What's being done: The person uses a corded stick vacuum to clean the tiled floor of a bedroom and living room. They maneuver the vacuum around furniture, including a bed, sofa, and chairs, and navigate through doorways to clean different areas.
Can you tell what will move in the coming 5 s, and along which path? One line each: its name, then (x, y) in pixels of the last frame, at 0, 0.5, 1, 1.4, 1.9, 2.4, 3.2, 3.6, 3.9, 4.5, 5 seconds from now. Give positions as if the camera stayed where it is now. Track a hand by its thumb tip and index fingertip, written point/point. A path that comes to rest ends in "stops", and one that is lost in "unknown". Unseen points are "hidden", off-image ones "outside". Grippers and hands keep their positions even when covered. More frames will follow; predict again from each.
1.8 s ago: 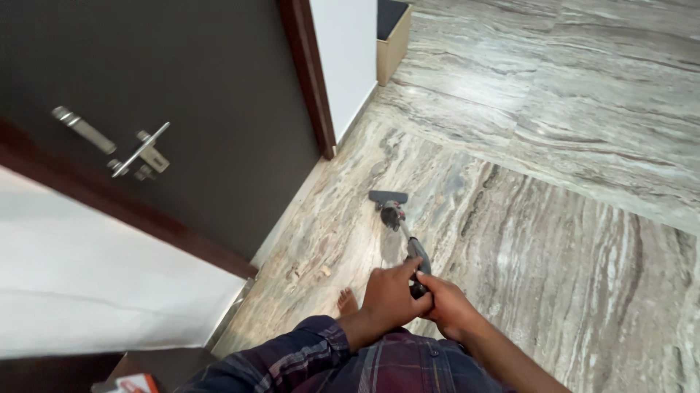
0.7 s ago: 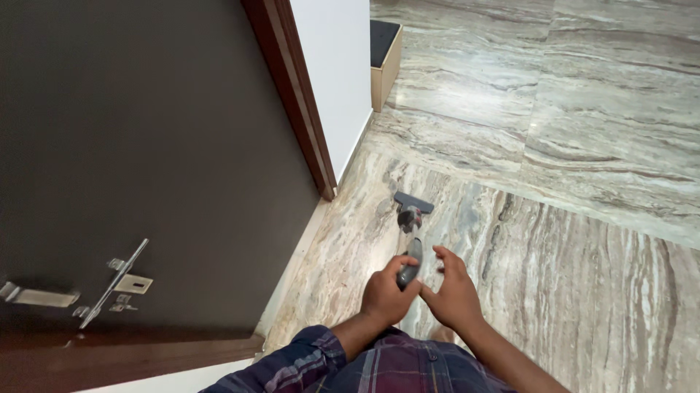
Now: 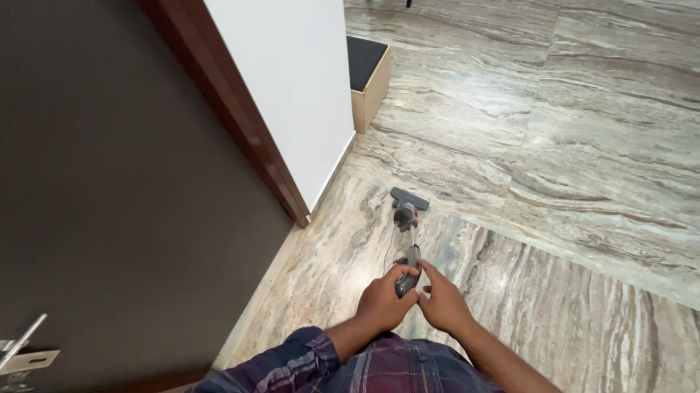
grey corded stick vacuum: (409, 227) (428, 206) (428, 138) (419, 118) (449, 92) (496, 72) (507, 27) outside outside outside outside
left hand: (418, 292)/(415, 273) (455, 265)/(454, 250) (431, 176)/(433, 165) (419, 144)/(423, 136) (432, 122)/(430, 134) (506, 114)/(500, 118) (534, 46)/(526, 60) (531, 13)/(529, 21) (534, 5)/(527, 10) outside outside
right hand: (416, 295)/(419, 260) (449, 275)/(441, 234) (424, 198)/(434, 166) (418, 173)/(421, 144) (445, 124)/(428, 136) (506, 113)/(489, 121) (525, 52)/(528, 58) (531, 1)/(536, 13) outside/(539, 3) outside outside

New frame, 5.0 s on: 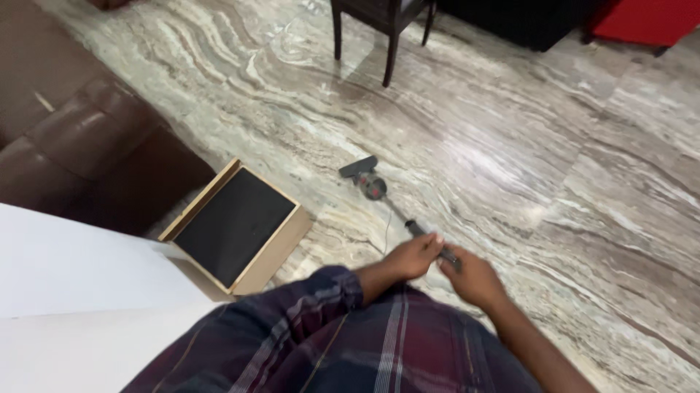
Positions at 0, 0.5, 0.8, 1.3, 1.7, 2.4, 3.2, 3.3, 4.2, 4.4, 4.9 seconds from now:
grey corded stick vacuum: (385, 200) (367, 147) (354, 111) (378, 68) (343, 57) (261, 32) outside outside outside outside outside
left hand: (444, 236)/(443, 241) (402, 174)/(402, 159) (402, 142)/(405, 143) (417, 86)/(402, 84) (398, 67)/(384, 67) (306, 29)/(299, 33) outside outside outside outside outside
right hand: (438, 261)/(444, 243) (411, 168)/(420, 163) (407, 153)/(410, 139) (421, 58)/(424, 55) (400, 70)/(398, 64) (315, 51)/(315, 45) outside outside outside outside outside

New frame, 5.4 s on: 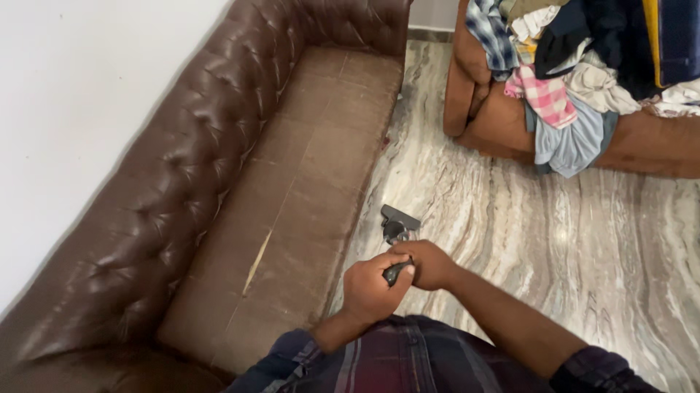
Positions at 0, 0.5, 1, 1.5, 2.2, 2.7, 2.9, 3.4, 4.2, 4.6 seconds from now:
grey corded stick vacuum: (398, 233) (423, 168) (429, 135) (472, 127) (566, 126) (581, 123) (578, 118) (597, 111) outside outside
left hand: (411, 269)/(405, 259) (414, 213)/(412, 204) (395, 149)/(393, 145) (434, 130)/(434, 127) (508, 132)/(513, 128) (512, 130)/(518, 126) (513, 119)/(517, 114) (534, 113)/(540, 110) outside outside
right hand: (396, 276)/(391, 264) (406, 216)/(405, 210) (393, 170)/(397, 165) (428, 161)/(435, 155) (503, 149)/(507, 150) (507, 145)/(513, 138) (509, 139)/(514, 131) (526, 130)/(541, 121) (675, 142)/(696, 131) (691, 140)/outside

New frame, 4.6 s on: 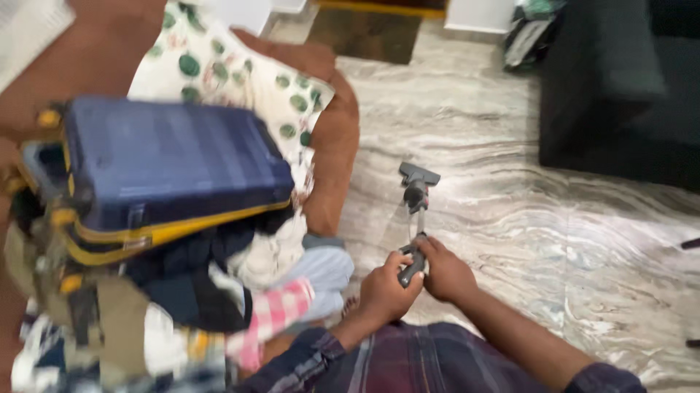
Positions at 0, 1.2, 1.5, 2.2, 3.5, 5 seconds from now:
grey corded stick vacuum: (417, 207) (463, 138) (483, 116) (468, 61) outside outside
left hand: (420, 272)/(407, 256) (475, 211)/(472, 213) (511, 139)/(498, 148) (490, 115)/(489, 86) (485, 7)/outside outside
right hand: (421, 274)/(416, 241) (473, 192)/(467, 207) (520, 161)/(520, 163) (533, 86)/(515, 84) outside outside

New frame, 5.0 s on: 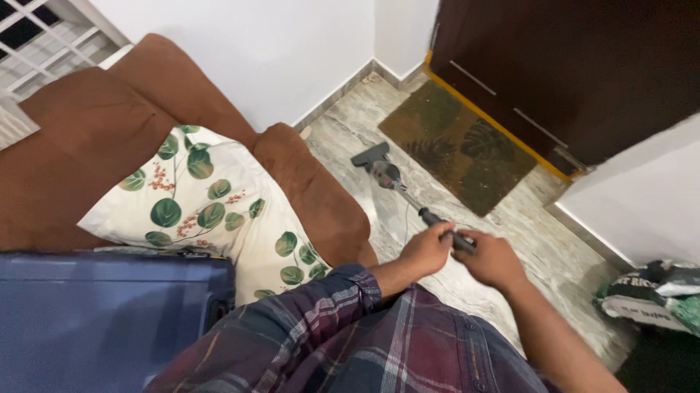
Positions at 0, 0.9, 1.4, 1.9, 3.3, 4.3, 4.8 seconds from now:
grey corded stick vacuum: (400, 189) (382, 133) (385, 96) (390, 88) (348, 165) (487, 238) (575, 266)
left hand: (453, 235)/(453, 223) (432, 146)/(414, 133) (433, 134)/(411, 123) (434, 132)/(408, 109) (333, 237)/(358, 213) (411, 268)/(432, 275) (514, 284)/(520, 277)
right hand: (452, 255)/(456, 231) (416, 135)/(413, 146) (415, 125)/(408, 134) (409, 114)/(403, 123) (345, 234)/(338, 216) (418, 266)/(432, 264) (488, 282)/(498, 273)

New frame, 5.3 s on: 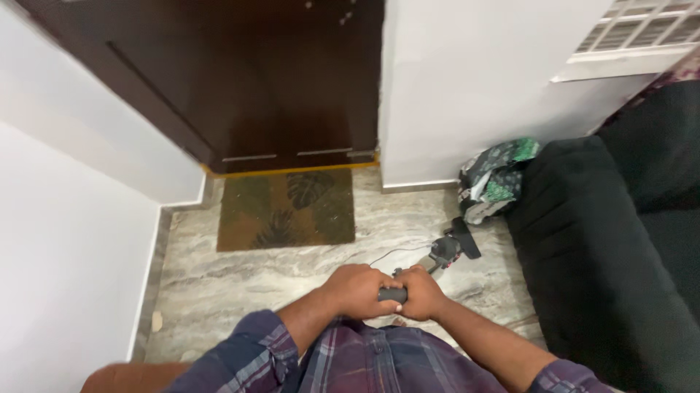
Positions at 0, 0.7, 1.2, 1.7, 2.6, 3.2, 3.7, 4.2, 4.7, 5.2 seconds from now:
grey corded stick vacuum: (440, 257) (490, 258) (463, 245) (480, 279) outside outside outside outside outside outside
left hand: (396, 312)/(399, 293) (419, 285)/(427, 273) (402, 243)/(414, 242) (409, 251)/(423, 253) outside outside outside outside outside outside
right hand: (391, 309)/(391, 294) (413, 289)/(418, 277) (397, 257)/(406, 257) (405, 263)/(415, 266) outside outside outside outside outside outside

